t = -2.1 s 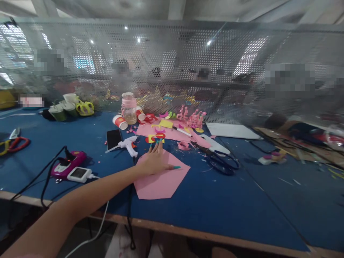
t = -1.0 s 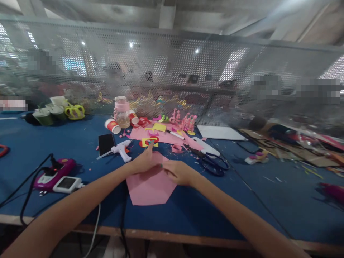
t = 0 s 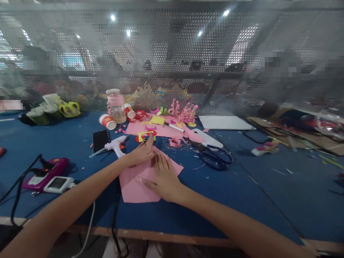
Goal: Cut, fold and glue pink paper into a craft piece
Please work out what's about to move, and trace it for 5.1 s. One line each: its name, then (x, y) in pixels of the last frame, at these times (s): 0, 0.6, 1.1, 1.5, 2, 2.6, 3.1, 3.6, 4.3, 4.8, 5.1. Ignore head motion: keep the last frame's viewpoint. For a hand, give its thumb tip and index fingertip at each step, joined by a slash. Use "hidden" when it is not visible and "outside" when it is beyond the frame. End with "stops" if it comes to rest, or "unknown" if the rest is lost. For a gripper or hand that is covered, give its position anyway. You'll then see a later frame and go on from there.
right hand: (141, 178)/(153, 154) (146, 171)/(155, 153) (154, 163)/(158, 143) (154, 157)/(156, 140) (153, 158)/(155, 141) (154, 159)/(156, 143) (155, 160)/(155, 147) (155, 160)/(155, 146) (156, 166)/(154, 143) stops

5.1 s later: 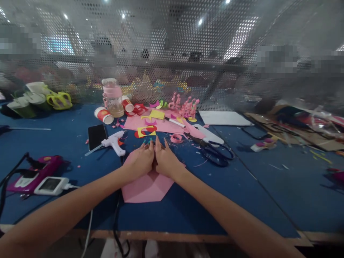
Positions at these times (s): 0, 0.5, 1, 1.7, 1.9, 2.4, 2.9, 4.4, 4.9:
left hand: (148, 158)/(155, 143) (149, 159)/(155, 141) (149, 158)/(156, 143) (149, 161)/(156, 146) (149, 160)/(155, 144) (147, 164)/(153, 148) (147, 166)/(153, 150) unknown
right hand: (156, 161)/(153, 140) (155, 162)/(149, 141) (155, 163)/(151, 141) (157, 164)/(152, 143) (155, 162)/(151, 142) (155, 158)/(151, 145) (158, 161)/(153, 145) (133, 146)/(137, 136) (110, 146)/(115, 138)

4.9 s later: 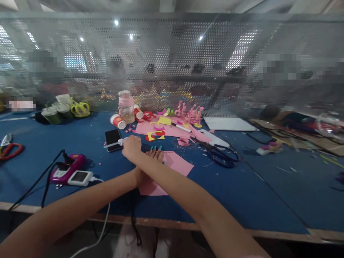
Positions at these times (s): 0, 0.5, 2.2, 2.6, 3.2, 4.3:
white hot glue gun: (123, 142) hidden (181, 154) (186, 155) (193, 156) (180, 154)

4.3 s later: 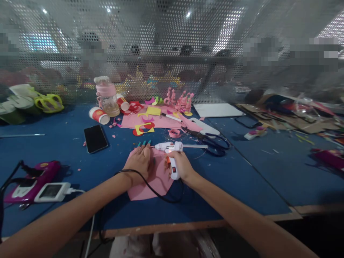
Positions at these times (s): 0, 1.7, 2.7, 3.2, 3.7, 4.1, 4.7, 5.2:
white hot glue gun: (170, 150) hidden (159, 126) (114, 128) (112, 134) stops

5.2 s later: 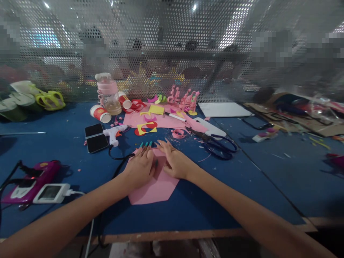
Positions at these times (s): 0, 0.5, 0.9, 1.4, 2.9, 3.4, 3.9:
white hot glue gun: (113, 133) (113, 133) (113, 133) (113, 133) (110, 134) (113, 109) hidden
right hand: (166, 164)/(156, 141) (166, 166)/(157, 143) (166, 166)/(158, 143) (166, 164)/(159, 143) (105, 141)/(119, 128) (109, 120)/(111, 121) unknown

